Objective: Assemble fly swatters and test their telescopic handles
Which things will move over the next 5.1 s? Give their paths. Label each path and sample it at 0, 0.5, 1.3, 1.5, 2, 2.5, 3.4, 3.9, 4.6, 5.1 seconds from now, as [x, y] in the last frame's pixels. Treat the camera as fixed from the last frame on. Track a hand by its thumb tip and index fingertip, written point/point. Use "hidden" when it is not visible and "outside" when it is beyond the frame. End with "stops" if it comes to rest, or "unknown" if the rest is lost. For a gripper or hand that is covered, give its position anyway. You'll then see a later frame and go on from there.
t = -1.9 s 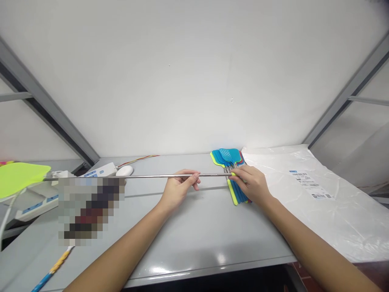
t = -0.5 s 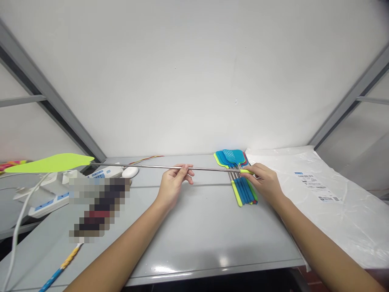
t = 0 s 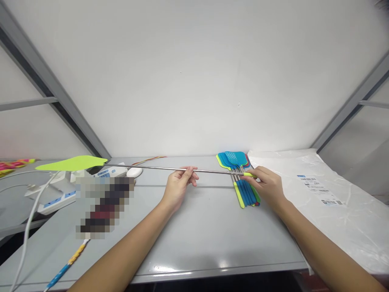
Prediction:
neon yellow telescopic fly swatter: [149, 167] [158, 170] [170, 169] [172, 172] [171, 173] [187, 168] [193, 163] [206, 170] [202, 171] [192, 176]
left hand: [193, 168]/[198, 177] [194, 167]/[199, 170] [197, 169]/[199, 174] [198, 170]/[202, 176] [191, 167]/[200, 171] [155, 159]/[170, 155] [163, 159]/[163, 159] [190, 168]/[188, 167] [193, 171]/[192, 173] [184, 166]/[190, 173]
right hand: [244, 176]/[246, 176] [241, 175]/[241, 175] [241, 177]/[241, 177] [240, 178]/[241, 178] [241, 179]/[241, 179] [245, 176]/[246, 175] [247, 174]/[250, 175] [244, 178]/[247, 178] [224, 176]/[229, 176] [211, 198]/[205, 189]

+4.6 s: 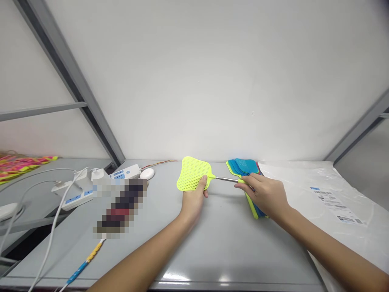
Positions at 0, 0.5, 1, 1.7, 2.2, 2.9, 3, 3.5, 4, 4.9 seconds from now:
neon yellow telescopic fly swatter: [216, 177] [208, 180] [233, 184] [241, 174] [251, 170] [253, 172] stops
left hand: [208, 177]/[205, 178] [198, 171]/[203, 178] [228, 203]/[231, 197] [223, 203]/[226, 191] [222, 201]/[225, 191] [222, 201]/[225, 191] [222, 201]/[224, 190] [207, 189]/[203, 178] [208, 190]/[201, 178] [207, 215]/[201, 197]
right hand: [238, 183]/[243, 184] [224, 205]/[218, 195] [237, 203]/[236, 199] [249, 186]/[249, 186] [260, 183]/[259, 183] [257, 184]/[257, 180] [243, 185]/[244, 181] [211, 193]/[216, 181] [211, 194]/[217, 182] [218, 217]/[222, 198]

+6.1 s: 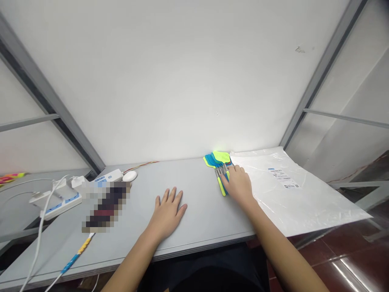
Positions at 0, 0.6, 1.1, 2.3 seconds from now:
neon yellow telescopic fly swatter: [225, 165] [225, 166] [221, 164] [178, 180]
bunch of mostly blue fly swatters: [221, 171] [221, 171] [218, 171] [187, 171]
right hand: [222, 175]/[227, 171] [220, 184]/[231, 168] [222, 190]/[224, 170] [201, 171]/[193, 163]

